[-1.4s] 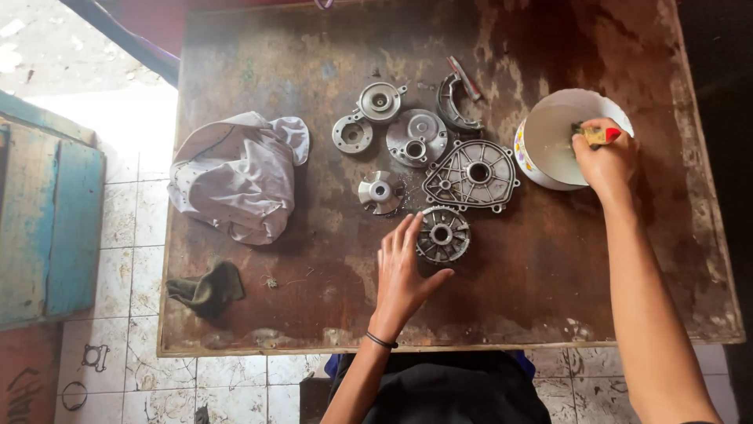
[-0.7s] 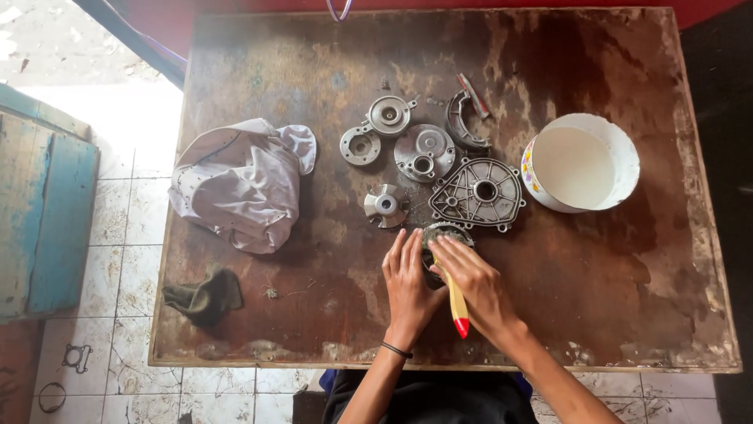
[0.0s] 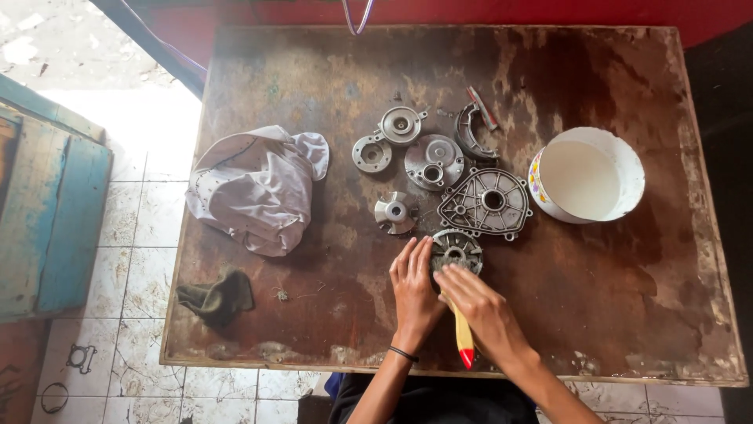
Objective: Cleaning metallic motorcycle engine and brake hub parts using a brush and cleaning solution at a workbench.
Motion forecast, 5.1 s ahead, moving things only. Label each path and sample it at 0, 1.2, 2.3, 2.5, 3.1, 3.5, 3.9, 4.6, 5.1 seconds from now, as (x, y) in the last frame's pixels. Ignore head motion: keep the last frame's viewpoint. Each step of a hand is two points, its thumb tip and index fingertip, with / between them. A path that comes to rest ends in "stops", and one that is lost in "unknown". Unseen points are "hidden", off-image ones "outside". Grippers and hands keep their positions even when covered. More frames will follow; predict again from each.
wooden paintbrush with red tip: (460, 316) (466, 294) (478, 265) (469, 284) (465, 272) (475, 263) (476, 266) (462, 286) (447, 282)
left hand: (441, 284)/(427, 239) (449, 281)/(429, 238) (459, 283)/(432, 241) (450, 278)/(431, 240) (452, 281)/(431, 240) (456, 283)/(431, 240) (456, 286)/(430, 240) (457, 280)/(431, 240) (446, 272)/(426, 241)
right hand: (450, 296)/(441, 269) (448, 274)/(448, 256) (454, 258)/(453, 244) (448, 275)/(446, 262) (446, 270)/(447, 257) (448, 262)/(449, 251) (447, 265)/(448, 254) (451, 267)/(451, 248) (440, 259)/(441, 237)

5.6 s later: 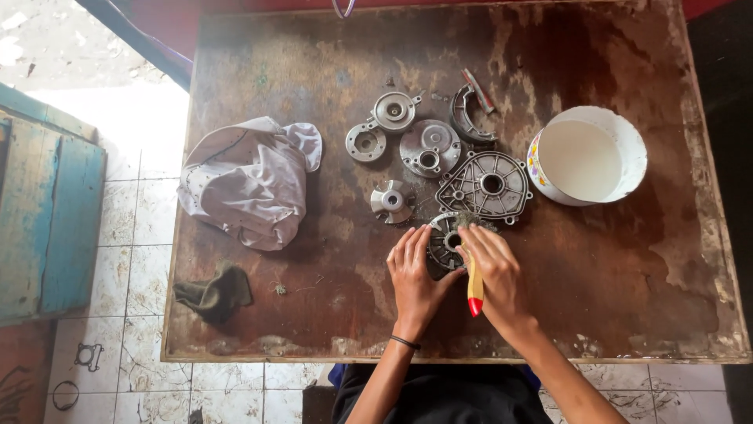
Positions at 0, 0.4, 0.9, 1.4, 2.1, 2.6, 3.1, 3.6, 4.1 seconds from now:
wooden paintbrush with red tip: (473, 269) (482, 256) (472, 254) (470, 263) (481, 273) (511, 256) (499, 225) (503, 230) (503, 246)
right hand: (459, 250)/(463, 228) (462, 243)/(461, 218) (463, 231)/(464, 215) (459, 244)/(456, 226) (444, 271)/(442, 253) (477, 247)/(476, 234) (470, 225)/(473, 225) (471, 219)/(475, 219) (471, 238)/(471, 234)

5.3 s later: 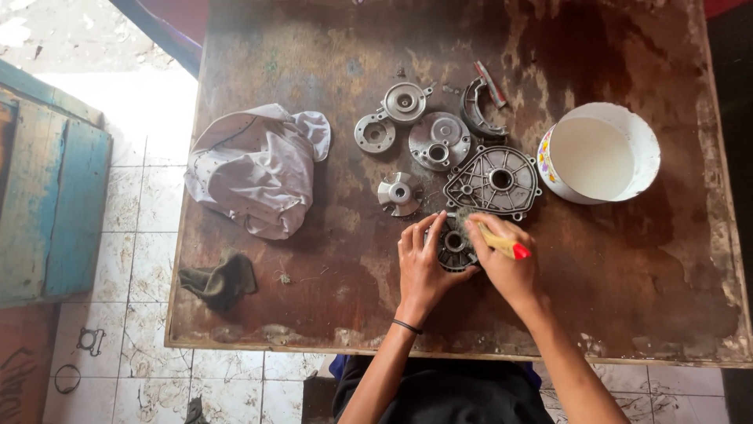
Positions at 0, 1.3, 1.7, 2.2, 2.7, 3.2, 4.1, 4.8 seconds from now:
wooden paintbrush with red tip: (494, 239) (480, 269) (480, 272) (480, 257) (460, 275) (467, 264) (468, 254) (624, 146)
left hand: (470, 270)/(440, 212) (463, 264)/(430, 204) (461, 267)/(432, 206) (464, 263)/(424, 204) (456, 258)/(423, 205) (456, 256)/(419, 203) (463, 264)/(420, 204) (473, 273)/(426, 207)
right hand: (470, 222)/(473, 212) (459, 271)/(457, 257) (460, 272)/(457, 256) (459, 260)/(457, 247) (442, 254)/(446, 240) (441, 254)/(445, 242) (451, 243)/(451, 237) (598, 137)/(605, 141)

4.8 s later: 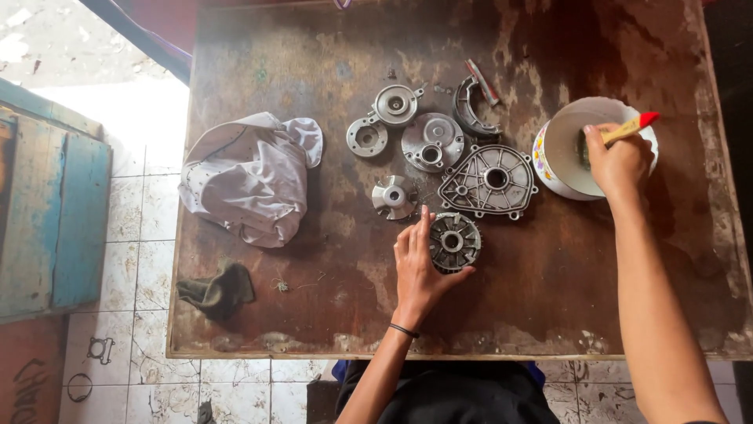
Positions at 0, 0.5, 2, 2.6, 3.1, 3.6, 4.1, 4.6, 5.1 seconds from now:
wooden paintbrush with red tip: (616, 134) (627, 128) (624, 149) (597, 162) (641, 160) (644, 161) (612, 203) (477, 264) (492, 271)
right hand: (590, 127)/(597, 131) (589, 124)/(593, 123) (624, 139)/(626, 140) (589, 158)/(595, 158) (631, 157)/(630, 151) (633, 171)/(646, 148) (606, 207)/(616, 189) (468, 271)/(469, 248) (487, 277)/(486, 257)

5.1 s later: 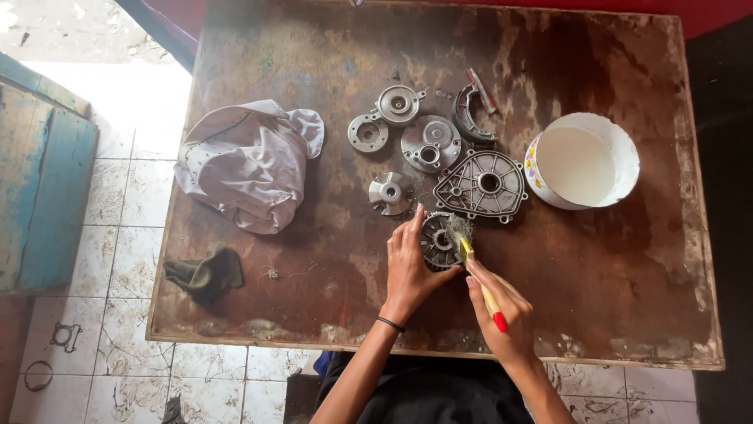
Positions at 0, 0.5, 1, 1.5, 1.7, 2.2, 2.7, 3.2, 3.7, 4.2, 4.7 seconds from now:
wooden paintbrush with red tip: (479, 274) (478, 280) (487, 239) (479, 248) (461, 259) (534, 251) (584, 281) (582, 284) (569, 286) (517, 278) (462, 284)
round finned metal pulley disc: (444, 239) (445, 239) (444, 239) (446, 241) (449, 240) (446, 239) (459, 235) (473, 247) (457, 255) (444, 260) (439, 258)
left hand: (455, 270)/(416, 206) (455, 269)/(421, 206) (459, 269)/(417, 205) (457, 270)/(416, 206) (455, 260)/(417, 206) (459, 268)/(430, 205) (453, 255)/(456, 184) (469, 260)/(469, 226) (439, 264)/(460, 246) (445, 294)/(430, 233) (447, 290)/(413, 234)
right hand: (474, 281)/(474, 261) (468, 283)/(470, 264) (477, 245)/(477, 229) (470, 253)/(469, 237) (459, 258)/(459, 238) (539, 250)/(529, 237) (601, 279)/(585, 265) (599, 284)/(583, 269) (583, 285)/(570, 271) (513, 281)/(517, 259) (448, 282)/(449, 262)

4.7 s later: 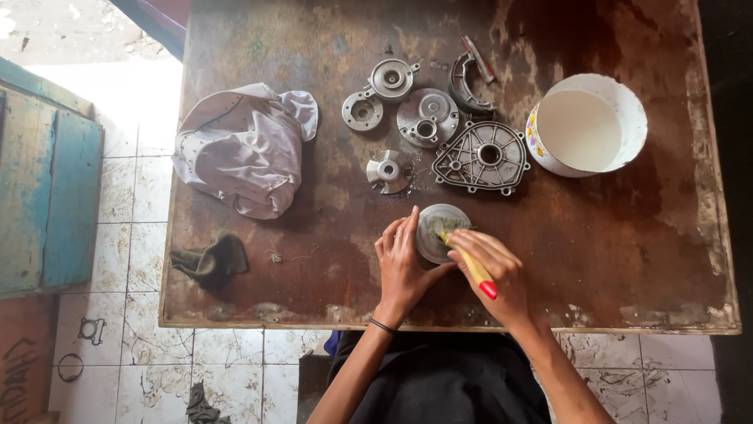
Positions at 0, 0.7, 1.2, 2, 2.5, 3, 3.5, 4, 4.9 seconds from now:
wooden paintbrush with red tip: (466, 257) (496, 235) (506, 233) (461, 259) (465, 287) (467, 290) (498, 284) (508, 278) (515, 258)
right hand: (451, 255)/(451, 235) (475, 238)/(477, 221) (487, 233)/(490, 219) (451, 258)/(451, 236) (453, 284)/(447, 260) (454, 290)/(444, 268) (477, 273)/(473, 262) (490, 272)/(485, 257) (497, 257)/(491, 248)

